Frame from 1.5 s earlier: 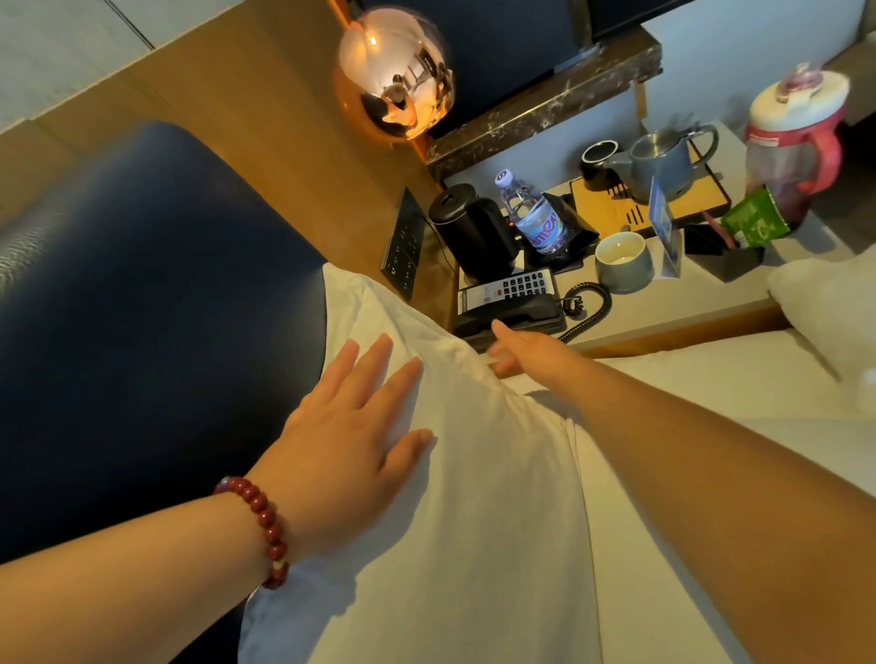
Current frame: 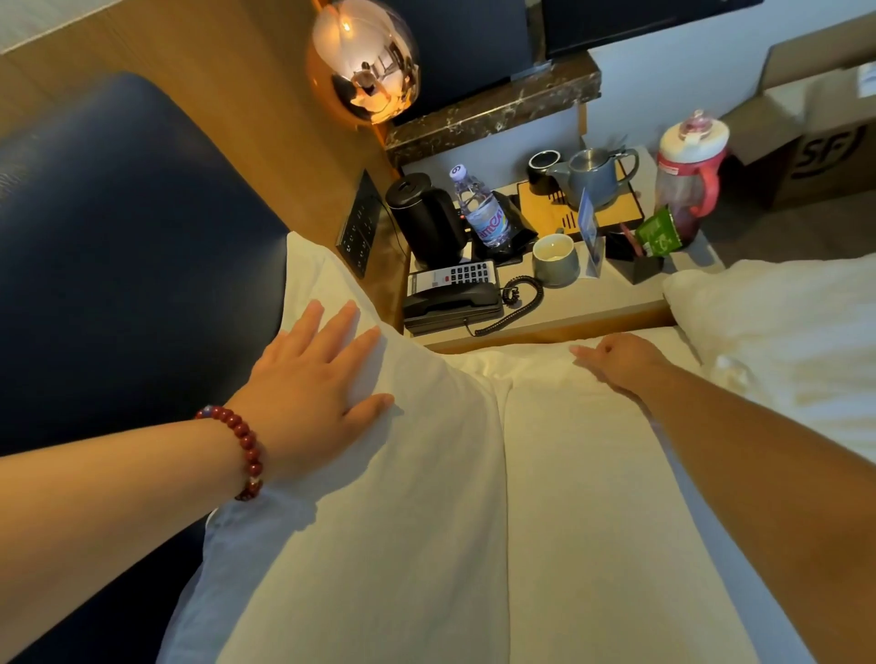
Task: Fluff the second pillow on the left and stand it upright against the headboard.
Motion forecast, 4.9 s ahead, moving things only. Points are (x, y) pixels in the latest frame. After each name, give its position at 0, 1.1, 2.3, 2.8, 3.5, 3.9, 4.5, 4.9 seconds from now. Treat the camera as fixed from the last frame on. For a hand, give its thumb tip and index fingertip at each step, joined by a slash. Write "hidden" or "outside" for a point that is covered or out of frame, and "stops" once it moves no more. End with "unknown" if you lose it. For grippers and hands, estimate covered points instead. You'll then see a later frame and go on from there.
white pillow: (602, 520) outside (782, 477) (779, 476) (799, 488) (742, 486) (719, 481) (715, 478)
left hand: (394, 388)/(378, 320) (652, 503)/(613, 436) (648, 504)/(615, 454) (654, 492)/(620, 452) (673, 437)/(651, 399) (646, 379)/(626, 370) (618, 354)/(618, 364) (628, 338)/(636, 349)
right hand: (574, 348)/(601, 369) (698, 534)/(713, 469) (736, 381)/(704, 371) (742, 406)/(706, 397) (752, 403)/(714, 395) (753, 409)/(717, 402) (752, 408)/(716, 397) (740, 371)/(699, 339)

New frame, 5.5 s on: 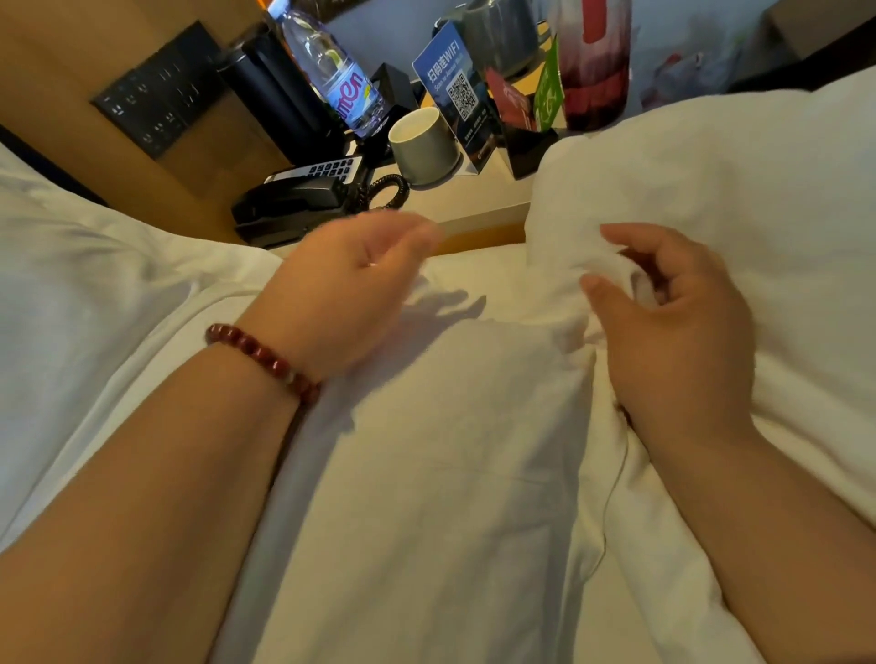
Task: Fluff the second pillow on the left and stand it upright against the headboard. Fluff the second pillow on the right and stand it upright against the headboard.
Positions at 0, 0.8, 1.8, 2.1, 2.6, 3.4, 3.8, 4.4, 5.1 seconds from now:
white pillow: (418, 500) (239, 624) outside stops
left hand: (433, 223)/(447, 226) (406, 643)/(394, 426) unknown
right hand: (591, 269)/(604, 228) (556, 421)/(543, 334) unknown

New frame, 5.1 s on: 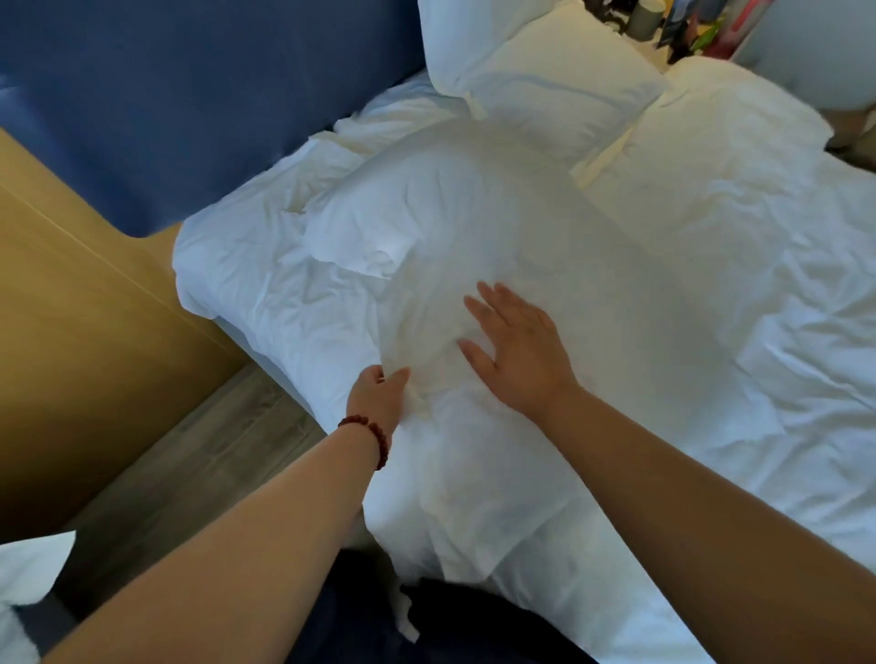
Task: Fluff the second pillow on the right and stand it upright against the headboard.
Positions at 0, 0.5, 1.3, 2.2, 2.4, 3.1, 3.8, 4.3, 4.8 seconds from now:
white pillow: (527, 329) (519, 246) (485, 230) (519, 251) (508, 243) (293, 51) outside outside outside
left hand: (404, 367)/(400, 378) (432, 175)/(415, 147) (406, 231)/(386, 211) (418, 240)/(408, 262) (396, 233)/(384, 248) (162, 48)/(204, 76) (276, 93)/(273, 132) (247, 19)/(264, 52) (293, 66)/(315, 20)
right hand: (463, 340)/(470, 297) (465, 212)/(458, 177) (465, 223)/(460, 197) (544, 166)/(555, 193) (546, 140)/(560, 164) outside (385, 12)/(378, 21) (360, 79)/(356, 87) (300, 173)/(326, 146)

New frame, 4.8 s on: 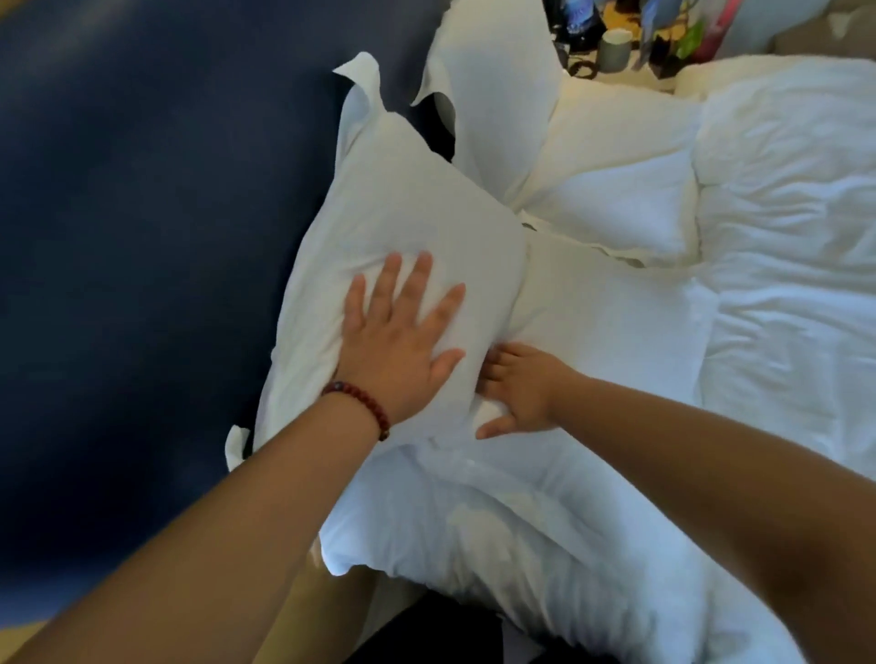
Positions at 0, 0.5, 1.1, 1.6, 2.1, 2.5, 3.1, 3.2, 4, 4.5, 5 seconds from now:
white pillow: (397, 281) (405, 284) (412, 268) (413, 267) (422, 271) (405, 297) (405, 297) (405, 297) (405, 297) (394, 322) (398, 335)
white pillow: (602, 397) (602, 397) (602, 397) (602, 397) (602, 397) (602, 397) (616, 371) (617, 372) (642, 372) (619, 390) (596, 440)
left hand: (458, 347)/(454, 283) (456, 338)/(466, 289) (470, 322)/(467, 285) (471, 319)/(466, 285) (472, 323)/(467, 285) (562, 326)/(537, 304) (561, 336)/(509, 319) (565, 343)/(511, 326) (560, 417)/(511, 378) (471, 427)/(408, 438) (387, 458)/(353, 444)
right hand: (479, 434)/(463, 370) (517, 397)/(501, 330) (520, 324)/(493, 289) (524, 295)/(494, 272) (525, 272)/(512, 253) (636, 355)/(653, 326) (671, 320)/(681, 343) (667, 334)/(678, 355) (707, 443)/(700, 465) (683, 531)/(692, 539) (551, 529)/(548, 538)

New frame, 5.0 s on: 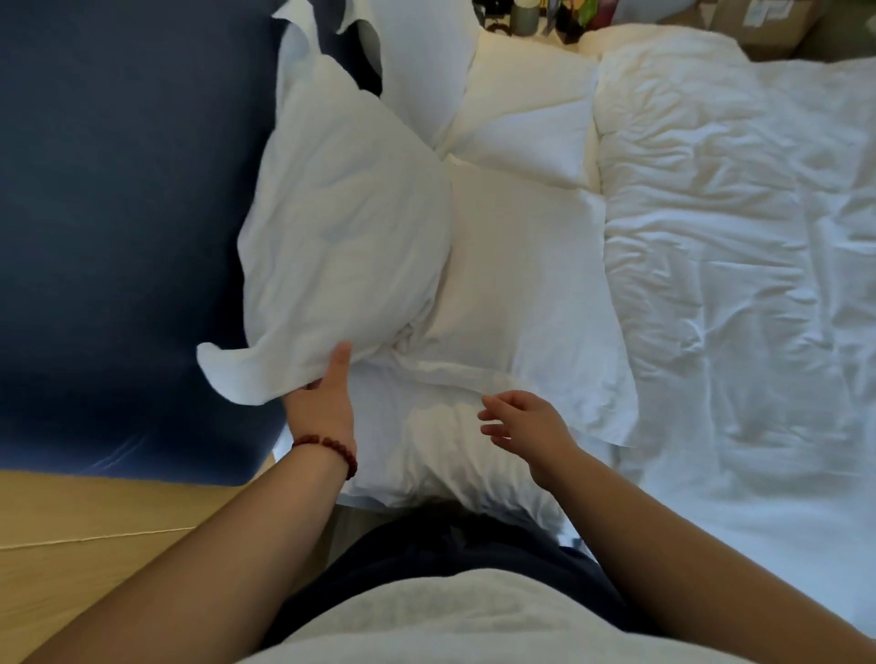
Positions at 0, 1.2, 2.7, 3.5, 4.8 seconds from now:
white pillow: (342, 226) (320, 236) (343, 226) (357, 218) (402, 242)
left hand: (341, 336)/(306, 338) (228, 342)/(233, 334) (323, 294)/(262, 289) (282, 175)/(279, 193) (317, 152)/(322, 160)
right hand: (486, 396)/(485, 407) (260, 257)/(239, 244) (299, 176)/(280, 156) (301, 32)/outside (353, 75)/(367, 103)

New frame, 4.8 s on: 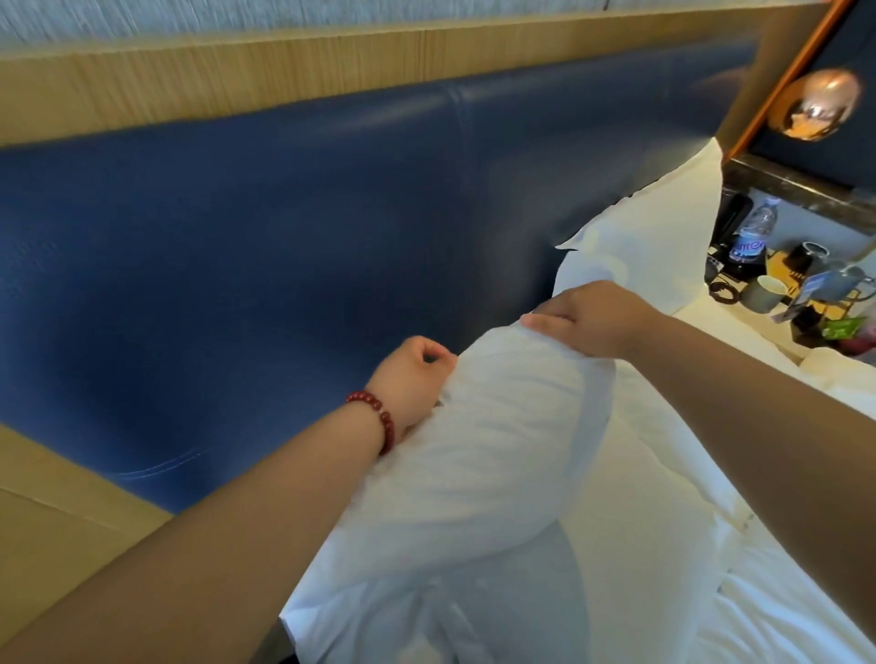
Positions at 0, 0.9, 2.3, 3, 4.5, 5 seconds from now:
white pillow: (472, 459) (472, 414) (478, 368) (457, 370) (483, 372) (481, 368)
left hand: (450, 352)/(451, 357) (483, 420)/(442, 377) (491, 406)/(502, 359) (438, 432)/(478, 402) (558, 392)/(568, 354) (594, 334)/(577, 329)
right hand: (525, 312)/(530, 326) (535, 292)/(525, 290) (478, 571)/(475, 532) (410, 603)/(416, 519) (572, 452)/(562, 412) (611, 392)/(611, 380)

